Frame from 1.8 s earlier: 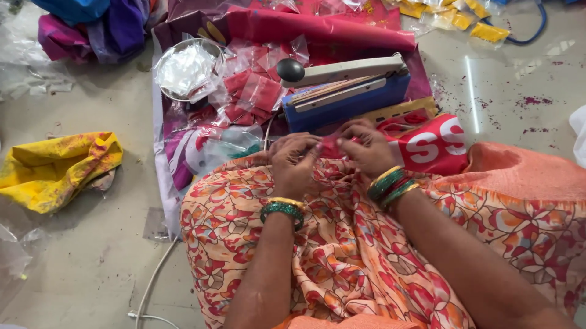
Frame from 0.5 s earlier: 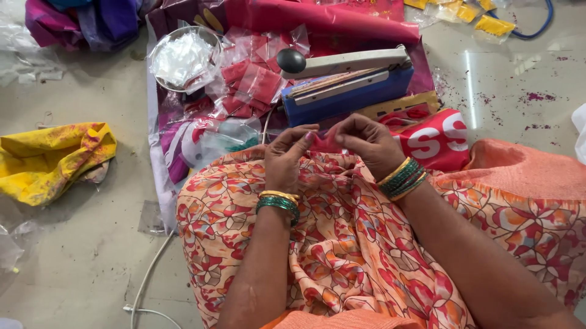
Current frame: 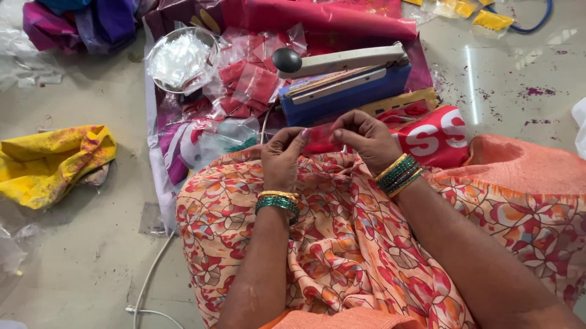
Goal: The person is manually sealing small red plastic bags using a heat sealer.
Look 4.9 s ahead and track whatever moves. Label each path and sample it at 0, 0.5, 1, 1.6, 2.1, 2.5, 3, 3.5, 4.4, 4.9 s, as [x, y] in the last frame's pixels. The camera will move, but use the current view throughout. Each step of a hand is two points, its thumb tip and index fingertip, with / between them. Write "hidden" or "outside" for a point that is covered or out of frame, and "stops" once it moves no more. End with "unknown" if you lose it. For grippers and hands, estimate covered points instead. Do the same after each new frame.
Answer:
small red plastic bag: [320, 139] [316, 141] [320, 142] [319, 144] [311, 144] [308, 148] [316, 139] [315, 137] [324, 141] [325, 143]
left hand: [305, 132]/[306, 130] [311, 135]/[305, 133] [306, 133]/[302, 134] [312, 138]/[313, 147] [312, 142]/[312, 144] [303, 141]/[306, 145] [315, 141]/[317, 140] [316, 142]/[317, 140] [317, 150]/[309, 141] [323, 149]/[314, 134]
right hand: [339, 132]/[337, 128] [330, 141]/[330, 138] [333, 139]/[329, 128] [325, 150]/[329, 148] [323, 146]/[318, 145] [313, 168]/[315, 165] [326, 145]/[323, 140] [327, 143]/[323, 138] [334, 144]/[339, 133] [339, 144]/[340, 132]

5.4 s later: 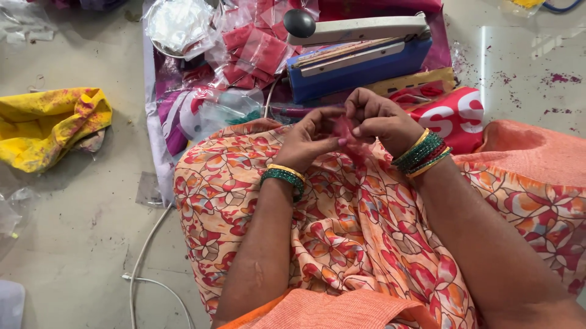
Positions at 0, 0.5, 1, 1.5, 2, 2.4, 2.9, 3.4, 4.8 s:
small red plastic bag: [351, 139] [320, 115] [328, 108] [344, 95] [344, 85] [353, 75] [364, 69] [367, 70] [368, 63]
blue heat sealer with grey lever: [358, 58] [358, 58] [358, 58] [358, 58] [372, 66] [370, 68] [371, 65] [371, 68] [360, 71]
left hand: [342, 141]/[340, 109] [311, 118]/[304, 115] [312, 114]/[309, 113] [299, 83]/[298, 88] outside [351, 9]/[319, 18] [345, 18]/[312, 8] [337, 27]/[307, 16] outside
right hand: [360, 131]/[352, 114] [336, 145]/[326, 128] [343, 116]/[341, 114] [354, 101]/[352, 101] [354, 90]/[352, 84] [360, 81]/[358, 78] [369, 70]/[368, 67] [371, 70]/[369, 66] [380, 65]/[379, 75]

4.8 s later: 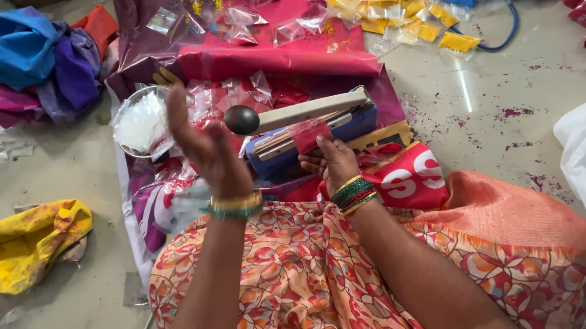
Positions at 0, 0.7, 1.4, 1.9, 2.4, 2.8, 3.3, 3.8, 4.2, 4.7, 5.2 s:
small red plastic bag: [310, 134] [295, 171] [304, 207] [293, 199] [299, 192] [300, 196] [297, 203] [208, 153] [198, 161] stops
left hand: [227, 129]/[184, 96] [272, 215]/[274, 203] [291, 219]/[291, 217] [275, 215]/[276, 211] [290, 218]/[288, 213] [283, 215]/[277, 212] [287, 215]/[285, 207] [210, 177]/[185, 169] [260, 226]/[231, 203] [284, 220]/[277, 203] [298, 235]/[274, 189]
right hand: [321, 136]/[323, 143] [304, 182]/[304, 177] [305, 215]/[304, 210] [294, 224]/[291, 215] [302, 215]/[298, 209] [301, 214]/[298, 204] [301, 204]/[299, 206] [303, 212]/[301, 209] [384, 141]/[377, 136] [399, 154]/[385, 147] [336, 208]/[312, 200]

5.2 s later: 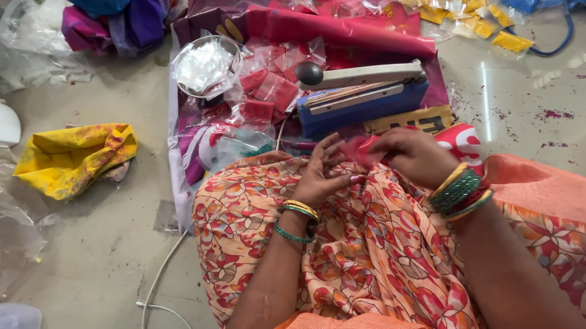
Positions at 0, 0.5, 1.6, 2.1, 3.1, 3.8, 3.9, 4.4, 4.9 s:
small red plastic bag: [357, 151] [359, 171] [337, 155] [347, 158] [337, 130] [350, 105] [351, 104] [358, 99] [359, 98]
blue heat sealer with grey lever: [362, 101] [362, 101] [362, 101] [362, 101] [362, 101] [371, 90] stops
left hand: [354, 176]/[336, 134] [348, 173]/[348, 163] [332, 156]/[329, 155] [339, 159]/[338, 153] [310, 107]/[281, 91] [350, 53]/[318, 27] [350, 55]/[316, 26] [340, 52]/[306, 36] [336, 55]/[306, 40]
right hand: [396, 157]/[373, 146] [366, 167]/[362, 161] [357, 161]/[357, 130] [357, 148]/[357, 143] [350, 138]/[351, 137] [359, 103]/[357, 105] [360, 99]/[359, 101] [364, 96]/[363, 94] [365, 93]/[365, 93]

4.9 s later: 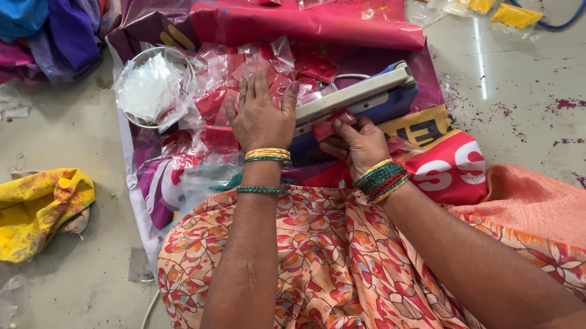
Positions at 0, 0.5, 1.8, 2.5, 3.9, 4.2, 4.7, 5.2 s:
small red plastic bag: [332, 124] [333, 118] [332, 126] [331, 139] [305, 193] stops
blue heat sealer with grey lever: [350, 108] [352, 103] [339, 119] stops
left hand: [297, 85]/[261, 66] [293, 85]/[264, 73] [290, 206]/[275, 189] [300, 186]/[302, 186] [314, 201]/[308, 188] [312, 200]/[311, 191] [306, 192]/[309, 189] [301, 185]/[310, 183]
right hand: [339, 120]/[340, 117] [373, 107]/[343, 115] [350, 117]/[344, 126] [347, 135]/[347, 133] [327, 194]/[327, 184] [329, 195]/[327, 183] [323, 193]/[321, 186] [326, 185]/[325, 180]

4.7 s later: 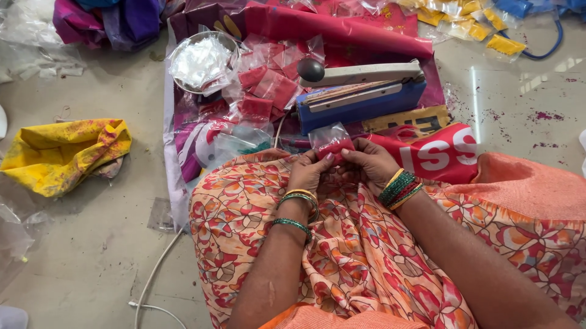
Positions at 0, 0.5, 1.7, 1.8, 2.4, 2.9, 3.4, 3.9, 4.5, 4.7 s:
small red plastic bag: [331, 144] [333, 144] [315, 145] [302, 146] [291, 45] stops
small red plastic bag: hidden hidden hidden hidden hidden hidden [354, 159] [343, 150] [348, 153] [346, 158]
left hand: [330, 152]/[332, 152] [325, 147]/[332, 149] [302, 147]/[302, 146] [289, 149]/[290, 146] [307, 139]/[295, 126] [347, 161]/[343, 154] [366, 175]/[346, 135] [331, 147]/[341, 147] [337, 151]/[340, 151] [334, 151]/[336, 153]
right hand: [345, 153]/[343, 148] [349, 147]/[347, 144] [368, 140]/[365, 145] [394, 122]/[397, 121] [404, 136]/[406, 120] [403, 118]/[399, 116] [360, 154]/[363, 149] [359, 147]/[355, 141] [355, 154]/[356, 151] [357, 159]/[356, 157]

